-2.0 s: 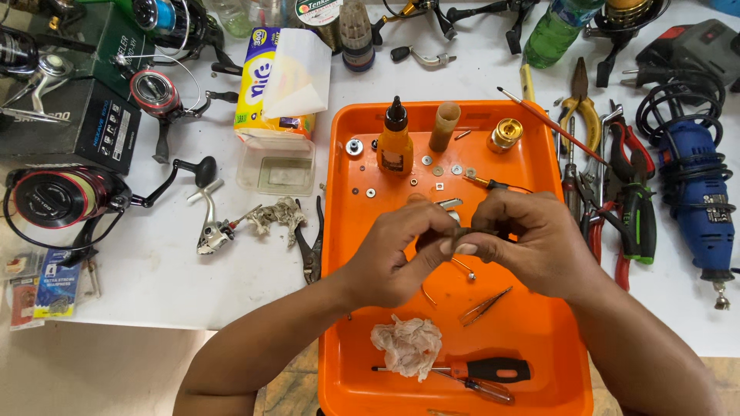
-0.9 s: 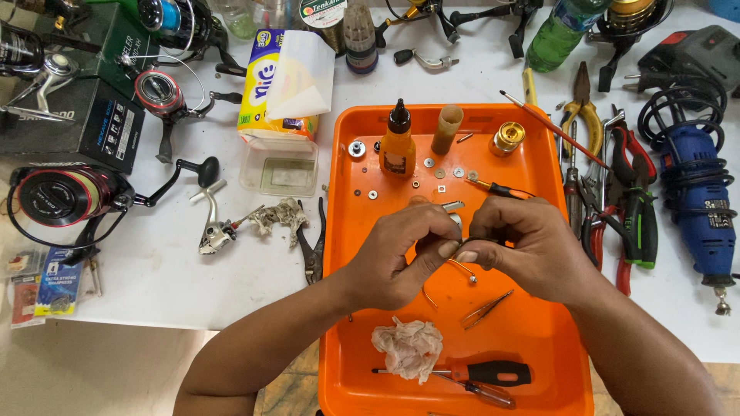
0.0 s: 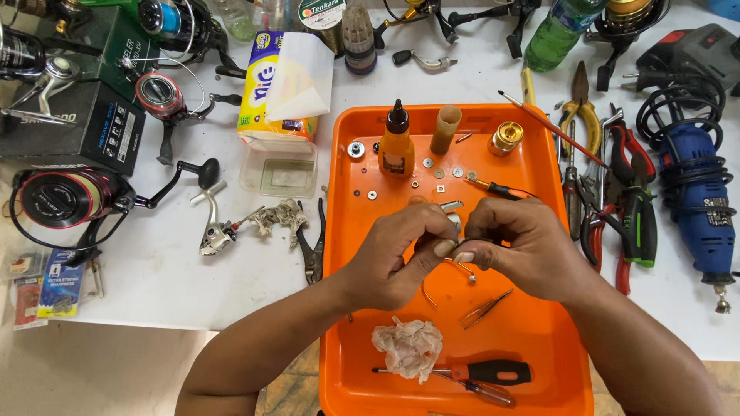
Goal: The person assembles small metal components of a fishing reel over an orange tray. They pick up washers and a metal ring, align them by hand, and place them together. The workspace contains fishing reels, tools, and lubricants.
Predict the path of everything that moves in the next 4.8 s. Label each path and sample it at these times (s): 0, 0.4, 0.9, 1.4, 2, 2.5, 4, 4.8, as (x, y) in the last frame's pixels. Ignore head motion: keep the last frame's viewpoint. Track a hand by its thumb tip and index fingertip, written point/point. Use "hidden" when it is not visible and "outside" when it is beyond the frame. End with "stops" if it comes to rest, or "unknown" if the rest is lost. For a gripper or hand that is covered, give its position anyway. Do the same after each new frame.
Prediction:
small dark piece of sandpaper: (459, 245) (458, 248) (469, 242) (471, 244) (475, 248) (474, 250) (472, 254) (472, 258)
left hand: (448, 239)/(458, 245) (460, 249)/(465, 256) (443, 236)/(451, 246) (453, 247)/(457, 255) (460, 252)/(466, 258) (460, 254)/(466, 260) (463, 258)/(460, 263) (462, 258)/(458, 266)
right hand: (456, 251)/(469, 250) (458, 258)/(467, 255) (476, 237)/(478, 243) (456, 254)/(468, 270) (459, 263)/(476, 276) (460, 265)/(481, 273) (470, 265)/(500, 266) (467, 272)/(504, 272)

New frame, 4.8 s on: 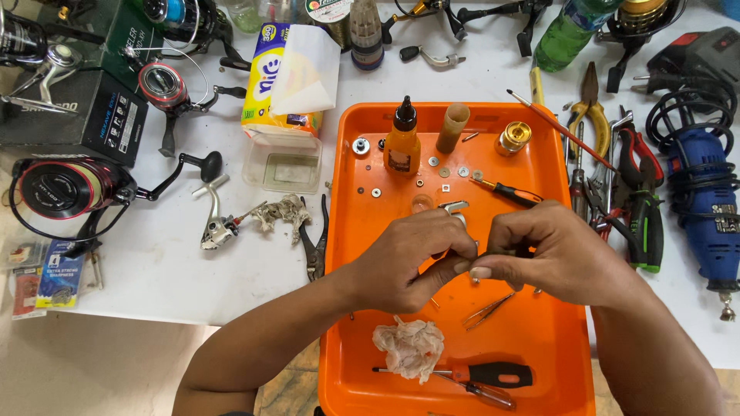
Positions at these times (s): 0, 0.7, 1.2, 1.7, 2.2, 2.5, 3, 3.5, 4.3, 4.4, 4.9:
small metal reel part: hidden hidden hidden (476, 247) (476, 257) (476, 257) (475, 266) (476, 259) (477, 250) stops
right hand: (474, 273)/(511, 274) (492, 270)/(497, 269) (497, 276)/(500, 272) (467, 269)/(484, 271) (475, 272)/(488, 273) (473, 274)/(489, 276) (490, 258)/(506, 263) (474, 275)/(492, 279) (469, 278)/(494, 278) (473, 269)/(487, 276) (466, 277)/(497, 279)

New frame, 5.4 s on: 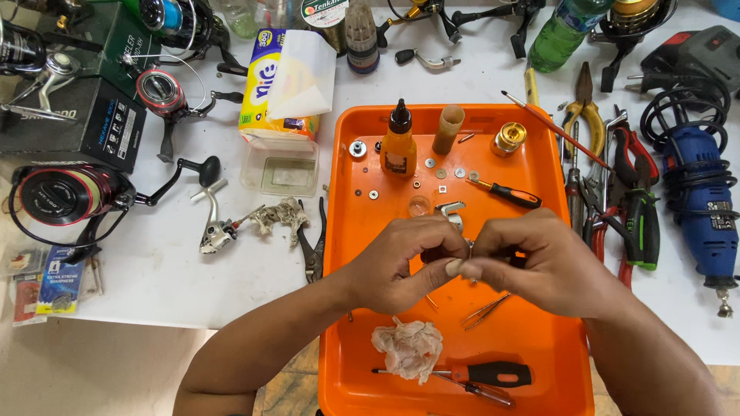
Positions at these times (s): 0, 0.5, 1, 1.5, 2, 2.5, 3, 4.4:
small metal reel part: (469, 248) (470, 246) (468, 250) (469, 244) (470, 246) (472, 245) (472, 246) (469, 266)
right hand: (462, 269)/(479, 278) (473, 258)/(483, 270) (459, 274)/(485, 279) (480, 249)/(495, 261) (462, 263)/(479, 274) (463, 261)/(477, 272) (465, 262)/(481, 273) (487, 256)/(503, 262)

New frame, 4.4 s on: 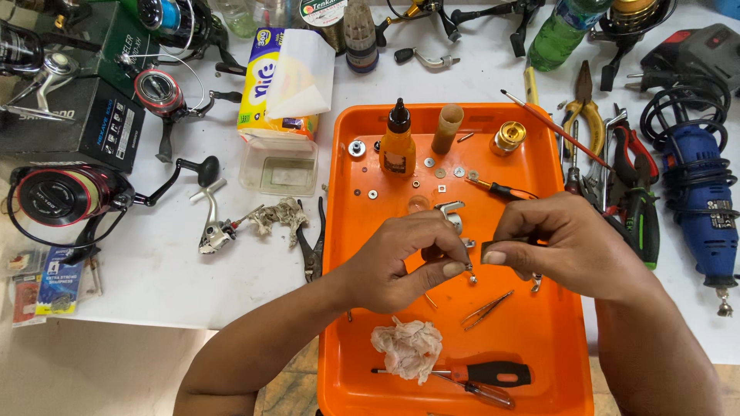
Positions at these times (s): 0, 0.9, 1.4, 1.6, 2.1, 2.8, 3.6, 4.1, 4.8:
small dark piece of sandpaper: (486, 252) (475, 266) (477, 266) (476, 268) (476, 268) (471, 272) (471, 268) (478, 263) (475, 271)
right hand: (486, 255)/(503, 261) (472, 277)/(499, 276) (477, 278)/(500, 274) (472, 281)/(496, 279) (475, 279)/(497, 277) (468, 284)/(497, 281) (469, 281)/(500, 275) (476, 277)/(495, 276) (473, 283)/(494, 281)

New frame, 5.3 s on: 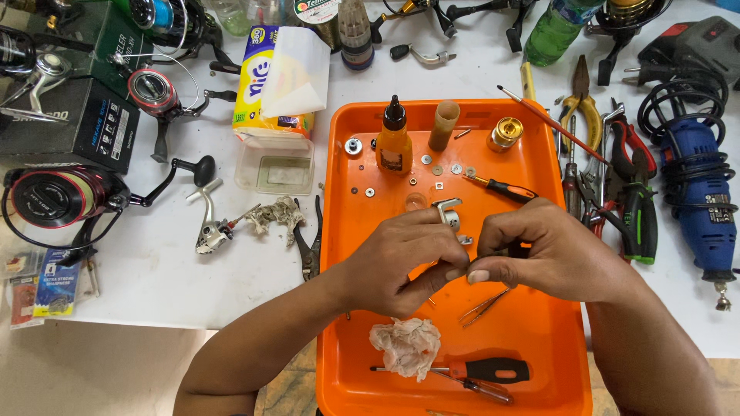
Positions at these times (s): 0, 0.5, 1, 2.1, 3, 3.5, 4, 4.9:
small dark piece of sandpaper: hidden hidden hidden (479, 257) hidden hidden hidden (467, 278)
right hand: (472, 277)/(500, 272) (473, 279)/(501, 275) (469, 285)/(497, 279) (482, 259)/(498, 263) (467, 280)/(493, 274) (472, 278)/(497, 278) (473, 280)/(498, 277) (462, 288)/(493, 286)

